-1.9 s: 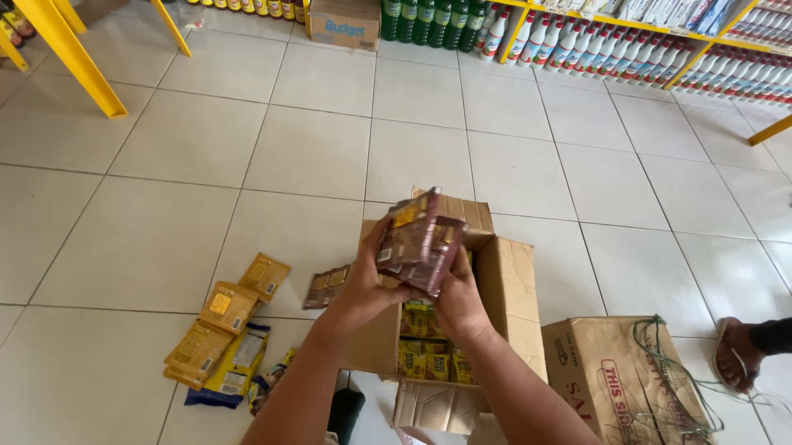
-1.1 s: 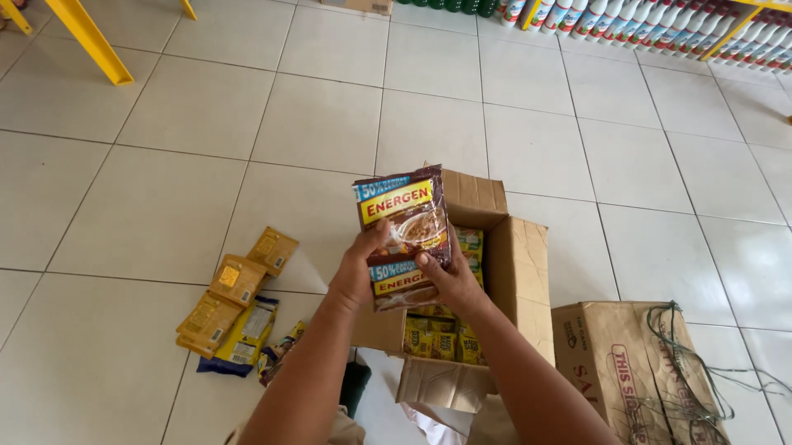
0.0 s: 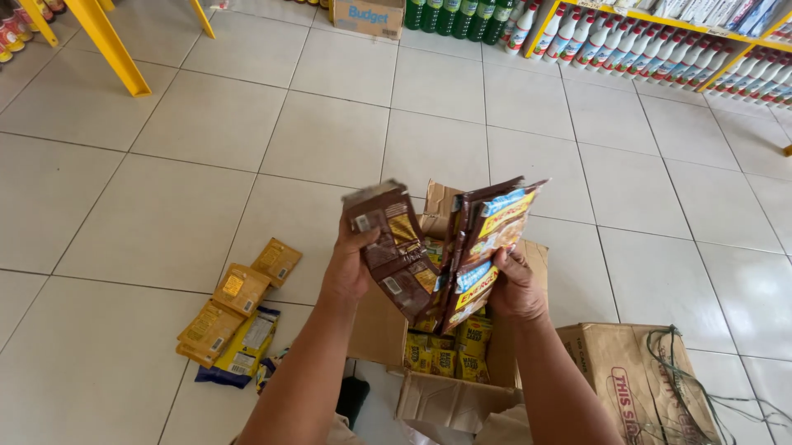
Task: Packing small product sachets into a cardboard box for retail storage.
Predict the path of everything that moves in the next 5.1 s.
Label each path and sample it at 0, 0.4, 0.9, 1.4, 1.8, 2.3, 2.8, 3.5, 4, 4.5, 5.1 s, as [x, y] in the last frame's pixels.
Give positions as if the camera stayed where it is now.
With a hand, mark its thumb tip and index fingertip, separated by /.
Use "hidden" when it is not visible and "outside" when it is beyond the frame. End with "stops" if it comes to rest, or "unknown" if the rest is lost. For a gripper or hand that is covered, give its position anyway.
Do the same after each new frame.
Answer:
brown Energen sachet strip: [455, 257] [425, 252] [436, 262] [466, 270] [473, 270] [467, 283] [452, 335] [449, 345] [457, 352] stops
brown Energen sachet strip: hidden hidden [300, 366] [300, 366] [300, 366] [300, 366] [300, 366] [300, 366] [312, 363] [325, 360] [301, 347]
left hand: [379, 228]/[360, 201] [410, 243]/[373, 180] [443, 267]/[421, 202] [432, 268]/[417, 209] [465, 272]/[452, 249] [463, 279]/[454, 272] [451, 347]/[451, 347] [429, 356]/[415, 342] [400, 247]/[397, 256] [312, 370]/[288, 353] [292, 336]/[290, 327]
right hand: [502, 253]/[490, 231] [449, 258]/[442, 242] [457, 260]/[458, 236] [493, 260]/[500, 239] [495, 244]/[501, 236] [480, 302]/[482, 276] [468, 328]/[461, 305] [445, 374]/[434, 333] [403, 331]/[408, 323] [348, 365]/[345, 349] [359, 344]/[356, 339]

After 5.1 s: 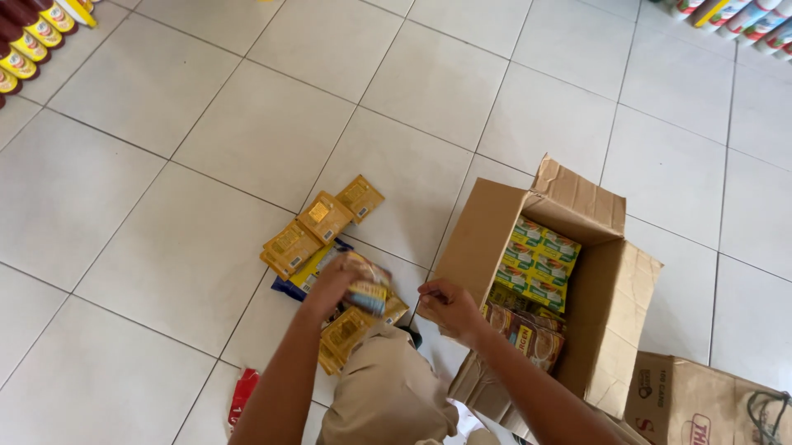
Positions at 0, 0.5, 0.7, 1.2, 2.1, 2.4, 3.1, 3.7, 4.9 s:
brown Energen sachet strip: [365, 284] [487, 278] [541, 301] [591, 280] [606, 264] [555, 278] [524, 292] [501, 321] [501, 321]
yellow Energen sachet strip: [349, 331] [349, 331] [349, 331] [349, 331] [349, 331] [349, 331] [349, 331] [349, 331] [304, 323]
left hand: [362, 273]/[360, 264] [467, 288]/[471, 242] [511, 318]/[526, 280] [533, 270]/[548, 252] [556, 265]/[552, 250] [524, 280]/[514, 244] [492, 323]/[491, 318] [555, 268]/[552, 262] [324, 323]/[312, 311]
right hand: [423, 300]/[420, 294] [568, 265]/[507, 259] [630, 278]/[571, 260] [648, 276]/[643, 264] [670, 281]/[659, 275] [601, 291]/[611, 292] [536, 341]/[541, 316] [495, 296]/[492, 273] [352, 305]/[351, 298]

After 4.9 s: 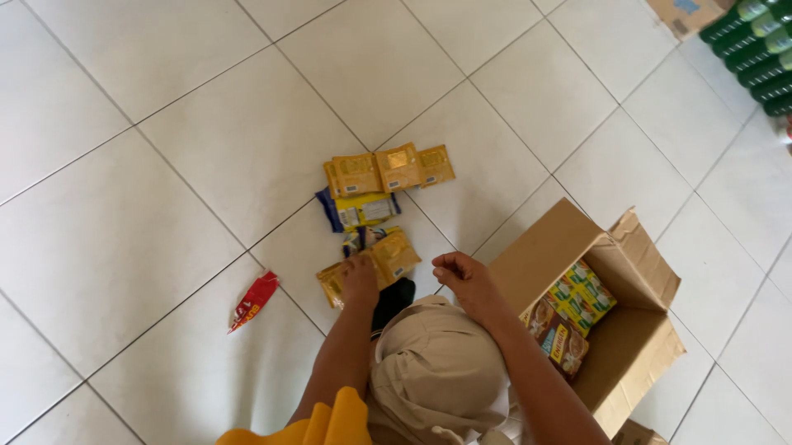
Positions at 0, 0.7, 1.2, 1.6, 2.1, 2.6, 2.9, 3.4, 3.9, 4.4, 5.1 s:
yellow Energen sachet strip: [371, 267] [378, 276] [461, 256] [488, 249] [544, 277] [576, 271] [575, 285] [566, 262] [531, 294] [582, 271] [585, 298]
left hand: [369, 274]/[361, 256] [396, 254]/[390, 252] [488, 249]/[473, 251] [502, 241]/[509, 253] [526, 214]/[520, 200] [614, 257]/[606, 246] [628, 260]/[612, 268] [516, 210]/[513, 238] [512, 219]/[517, 202] [613, 256]/[637, 232] [676, 327]/[670, 292]
right hand: [437, 273]/[435, 265] [461, 273]/[460, 268] [525, 242]/[496, 249] [557, 272]/[579, 247] [674, 355]/[685, 336] [643, 338]/[739, 314] [654, 333]/[680, 329] [723, 341]/[736, 335] [728, 409]/[750, 387] [679, 364]/[702, 354] [683, 339]/[702, 335]

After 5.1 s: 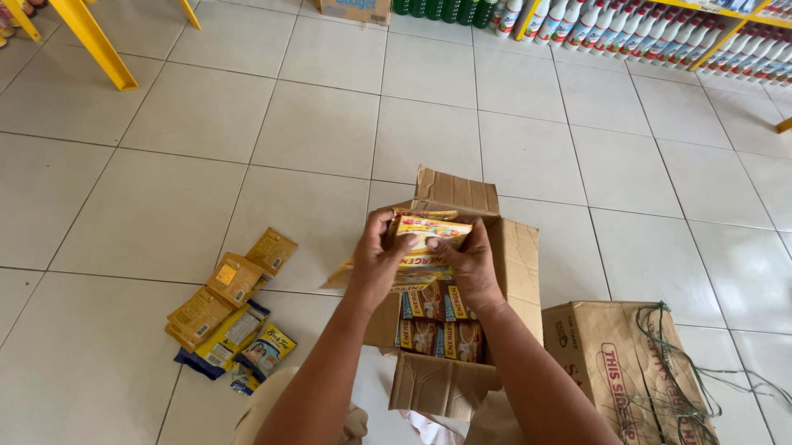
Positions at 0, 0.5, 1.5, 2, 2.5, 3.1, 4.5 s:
yellow Energen sachet strip: [421, 247] [407, 242] [418, 355] [413, 253] [444, 264] [486, 228] [442, 331]
left hand: [420, 238]/[402, 217] [389, 222]/[380, 204] [402, 315]/[403, 288] [374, 233]/[364, 216] [426, 225]/[413, 214] [434, 246]/[430, 225] [409, 337]/[414, 305]
right hand: [436, 240]/[451, 224] [453, 242]/[443, 220] [406, 273]/[386, 271] [442, 252]/[445, 216] [451, 261]/[463, 231] [541, 223]/[520, 215] [467, 341]/[470, 315]

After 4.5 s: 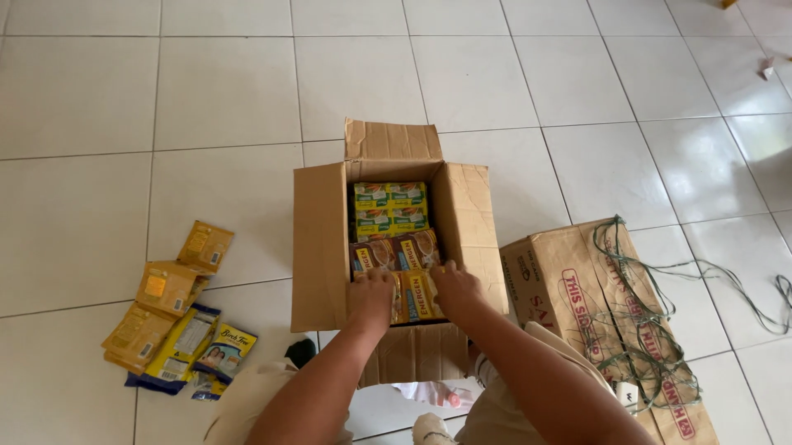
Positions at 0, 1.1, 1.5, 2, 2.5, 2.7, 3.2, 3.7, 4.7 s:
yellow Energen sachet strip: [408, 297] [362, 316] stops
yellow and blue Birch Tree sachet strip: [222, 358] [222, 358] [205, 353] [227, 345] [225, 343] [219, 344] [180, 369] [185, 327] [224, 291]
left hand: [376, 308]/[376, 274] [168, 341]/[166, 345] [201, 365]/[165, 388] [216, 384]/[210, 368] [200, 375]/[194, 353] [192, 355]/[199, 344] [177, 375]/[117, 367] [111, 337]/[122, 322] [176, 278]/[167, 262]
right hand: [436, 301]/[436, 274] [222, 334]/[220, 325] [217, 366]/[215, 360] [232, 358]/[235, 352] [220, 339]/[224, 310] [208, 348]/[203, 306] [165, 355]/[170, 313] [236, 341]/[231, 321] [285, 320]/[282, 303]

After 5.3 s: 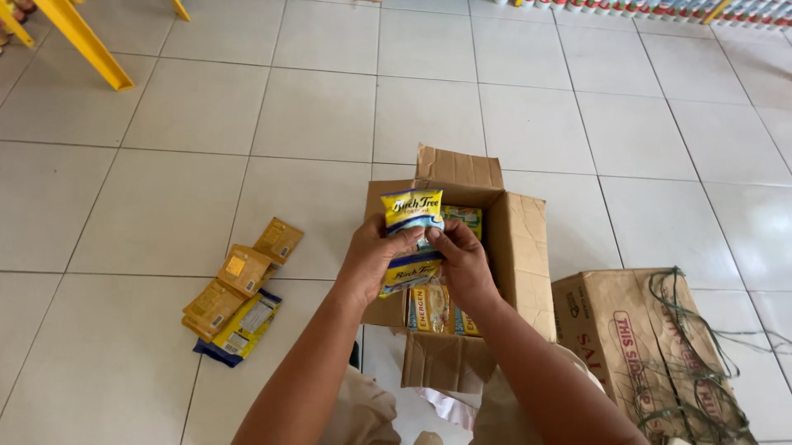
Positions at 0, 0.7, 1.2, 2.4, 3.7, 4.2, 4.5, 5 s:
yellow and blue Birch Tree sachet strip: [412, 239] [432, 249] [413, 229] [465, 231] [439, 231] [463, 227] [461, 240] [446, 263]
left hand: [416, 227]/[412, 221] [428, 219]/[428, 220] [402, 202]/[405, 199] [460, 267]/[441, 244] [423, 232]/[413, 207] [428, 231]/[420, 207] [413, 230]/[406, 219] [403, 247]/[400, 239]
right hand: [434, 232]/[433, 230] [452, 228]/[446, 230] [466, 244]/[454, 276] [489, 226]/[461, 220] [477, 261]/[477, 240] [511, 242]/[513, 212] [505, 250]/[510, 219] [478, 269]/[491, 246]

